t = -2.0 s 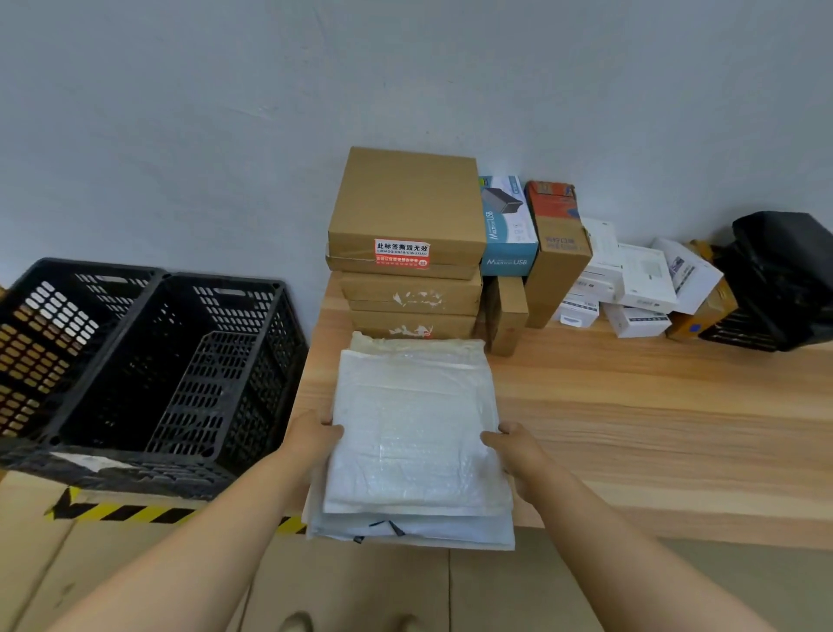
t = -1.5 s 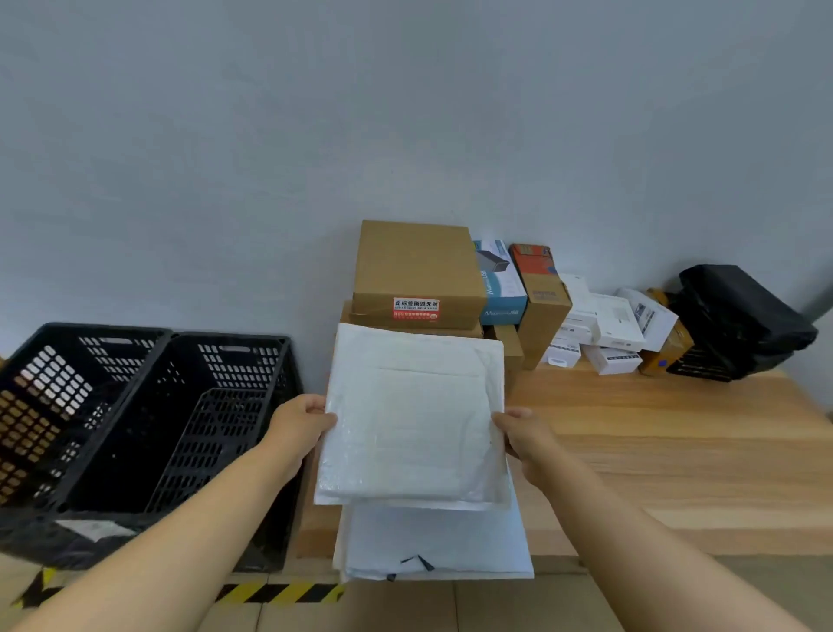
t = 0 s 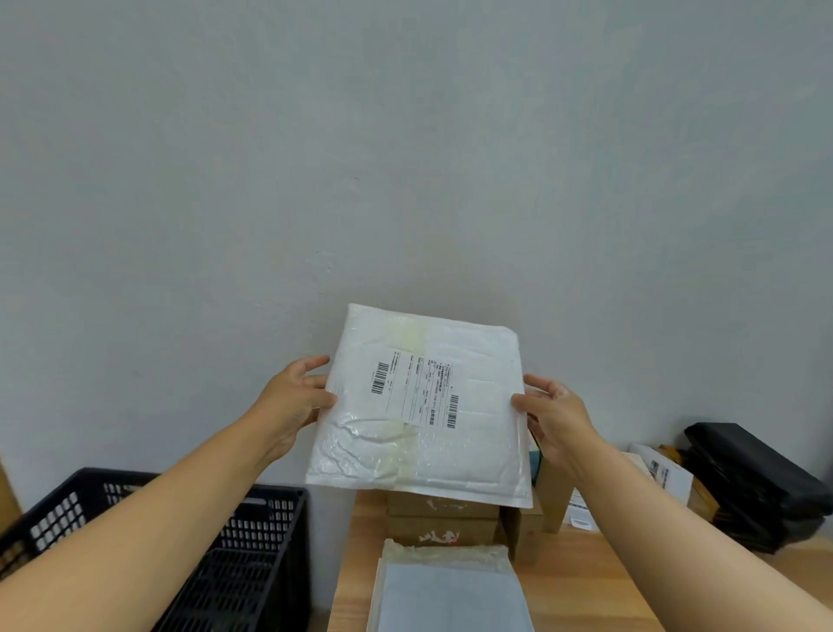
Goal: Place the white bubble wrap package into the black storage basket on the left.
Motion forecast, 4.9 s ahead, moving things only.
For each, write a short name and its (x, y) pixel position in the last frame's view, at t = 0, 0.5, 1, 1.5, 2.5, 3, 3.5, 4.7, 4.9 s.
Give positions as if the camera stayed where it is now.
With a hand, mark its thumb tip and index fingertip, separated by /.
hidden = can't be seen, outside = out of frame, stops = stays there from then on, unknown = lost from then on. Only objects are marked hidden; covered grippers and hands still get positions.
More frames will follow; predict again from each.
white bubble wrap package: (423, 405) (447, 399) (384, 428) (140, 457) outside (12, 508) (48, 534) (93, 578) (94, 579)
left hand: (332, 409)/(330, 361) (335, 400)/(270, 377) (313, 448)/(262, 417) (22, 477)/(22, 479) outside outside (16, 535)/(33, 513) (49, 609)/(70, 581) (53, 608)/(75, 584)
right hand: (509, 401)/(519, 381) (510, 340)/(509, 334) (407, 358)/(402, 360) (209, 378)/(275, 343) (18, 484)/(38, 469) (67, 510)/(80, 493) (63, 549)/(84, 534) (99, 600)/(122, 580) (97, 609)/(117, 581)

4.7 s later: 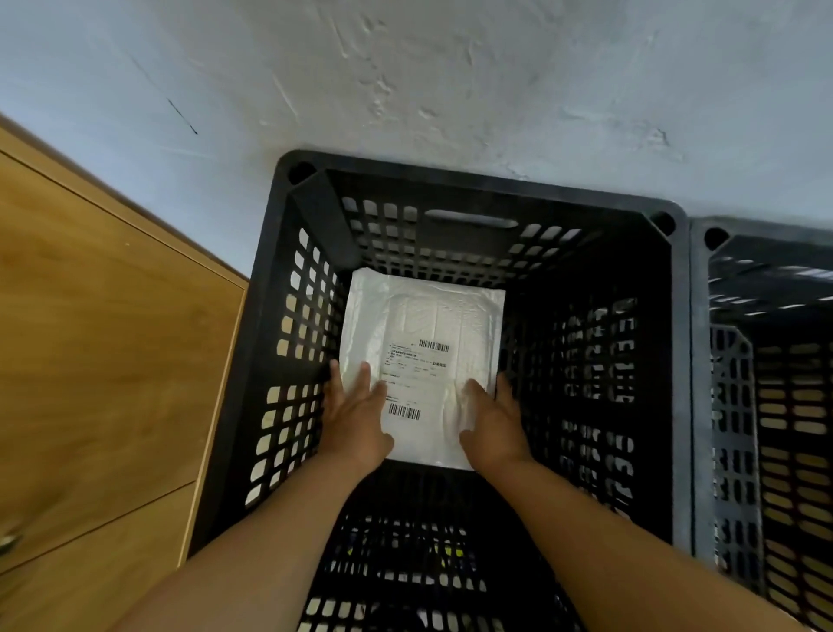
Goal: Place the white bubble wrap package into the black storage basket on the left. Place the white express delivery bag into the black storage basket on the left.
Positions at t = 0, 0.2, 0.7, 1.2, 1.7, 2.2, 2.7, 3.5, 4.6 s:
white bubble wrap package: (420, 369) (424, 371) (446, 389) stops
left hand: (385, 427)/(380, 370) (391, 425)/(389, 372) (413, 418)/(391, 359) unknown
right hand: (467, 419)/(474, 374) (475, 436)/(468, 377) (492, 436)/(497, 384) unknown

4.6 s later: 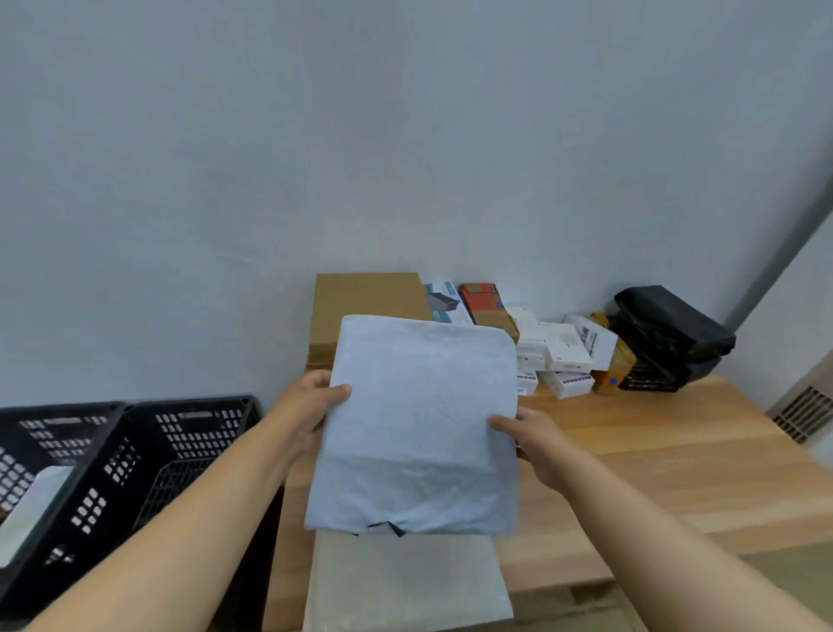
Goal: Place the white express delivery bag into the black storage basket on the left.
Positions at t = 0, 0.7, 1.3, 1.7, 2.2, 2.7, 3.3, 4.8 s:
white express delivery bag: (416, 425) (329, 317) (317, 297) (317, 292) (317, 289) (318, 322) (116, 338) outside
left hand: (349, 388)/(347, 385) (206, 282)/(219, 296) (202, 305)/(200, 281) (212, 313)/(210, 275) (259, 272)/(189, 197) (282, 272)/(278, 267) (80, 266)/(74, 260) outside
right hand: (488, 421)/(486, 418) (413, 313)/(426, 309) (441, 292)/(422, 299) (393, 314)/(408, 309) (397, 264)/(414, 259) (397, 277)/(411, 284) (263, 371)/(285, 351) outside

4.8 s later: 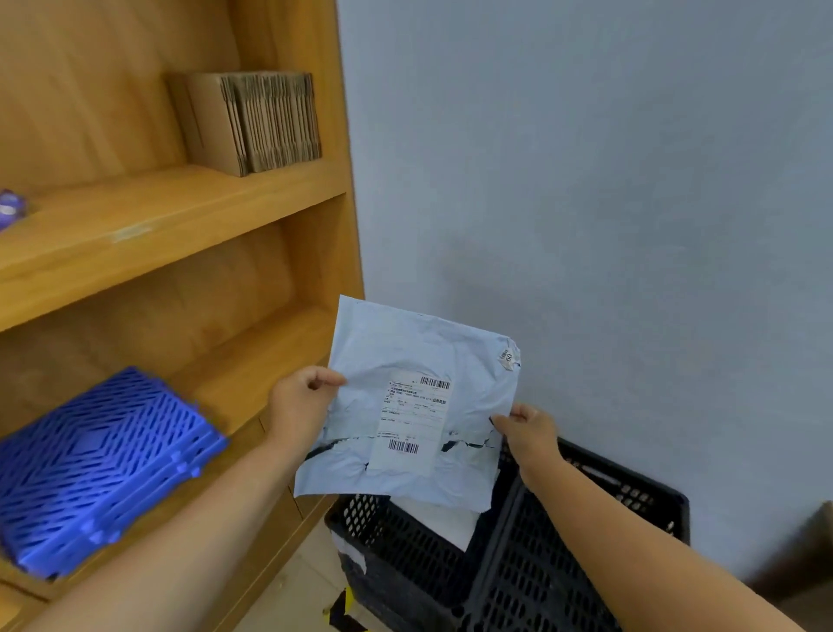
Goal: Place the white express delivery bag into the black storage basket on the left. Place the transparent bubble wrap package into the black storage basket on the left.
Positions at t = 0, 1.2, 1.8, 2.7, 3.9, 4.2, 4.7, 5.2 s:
white express delivery bag: (413, 407) (436, 467) (452, 475) stops
left hand: (329, 382)/(344, 378) (420, 441)/(425, 443) (430, 453)/(432, 447) (426, 488)/(440, 471) (549, 418)/(562, 399) (668, 527)/(694, 502) outside outside
right hand: (493, 421)/(493, 417) (465, 473)/(470, 473) (479, 486)/(488, 484) (458, 509)/(462, 479) (582, 432)/(593, 429) (739, 583)/(737, 573) outside unknown

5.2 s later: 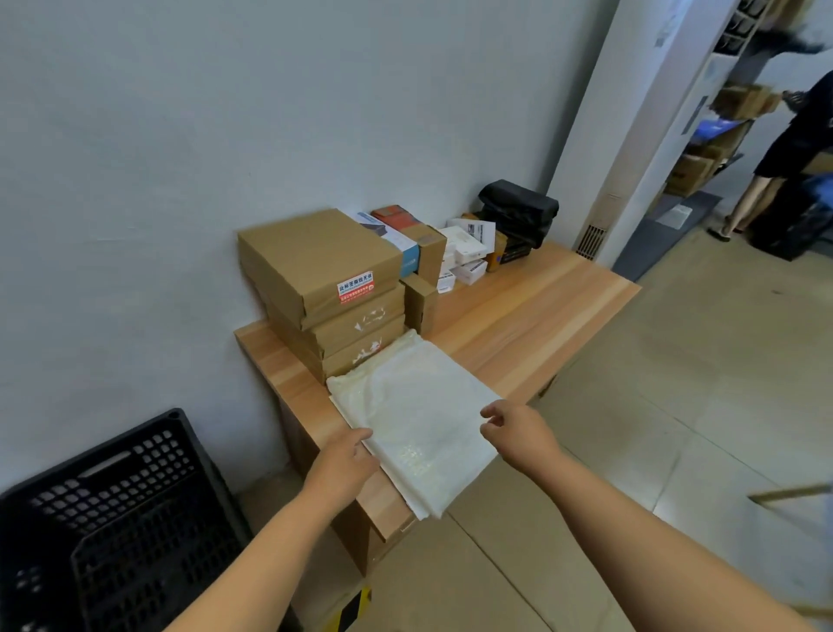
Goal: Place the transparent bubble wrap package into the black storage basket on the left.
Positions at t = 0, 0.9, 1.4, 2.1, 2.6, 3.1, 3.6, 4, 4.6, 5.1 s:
transparent bubble wrap package: (419, 417) (433, 409) (439, 409) (426, 329) (413, 194) (407, 139) (427, 206) (442, 164) (476, 193) (440, 164)
left hand: (375, 455)/(370, 424) (388, 427)/(380, 421) (398, 419)/(380, 424) (388, 340)/(372, 328) (334, 215)/(333, 213) (289, 162)/(303, 176) (347, 208)/(267, 125) (352, 190)/(324, 151) (401, 184)/(370, 166) (364, 140)/(375, 138)
right hand: (487, 421)/(482, 408) (473, 373)/(471, 362) (477, 372)/(474, 366) (482, 307)/(482, 308) (488, 182)/(483, 186) (504, 146)/(487, 149) (501, 148)/(494, 138) (518, 120)/(517, 115) (502, 88)/(506, 84) (489, 134)/(526, 83)

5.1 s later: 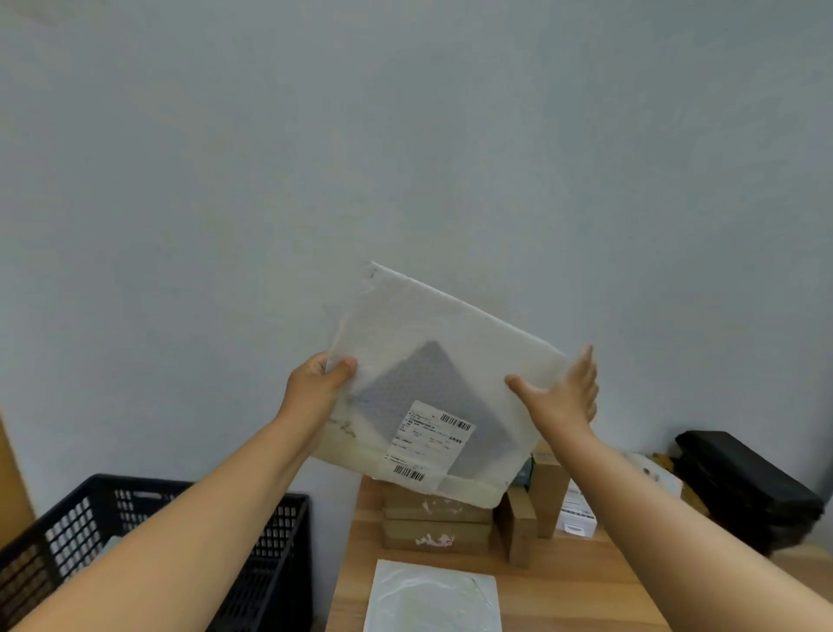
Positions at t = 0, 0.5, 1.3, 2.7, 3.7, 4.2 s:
transparent bubble wrap package: (436, 388) (352, 405) outside outside (83, 543) (97, 564)
left hand: (352, 359)/(356, 360) (244, 408)/(252, 402) outside outside (44, 558)/(57, 546) (50, 595)/(76, 557)
right hand: (507, 377)/(577, 342) (446, 419)/(443, 412) (91, 444)/(69, 439) (46, 485)/(74, 464) (103, 566)/(138, 545) (114, 592)/(148, 562)

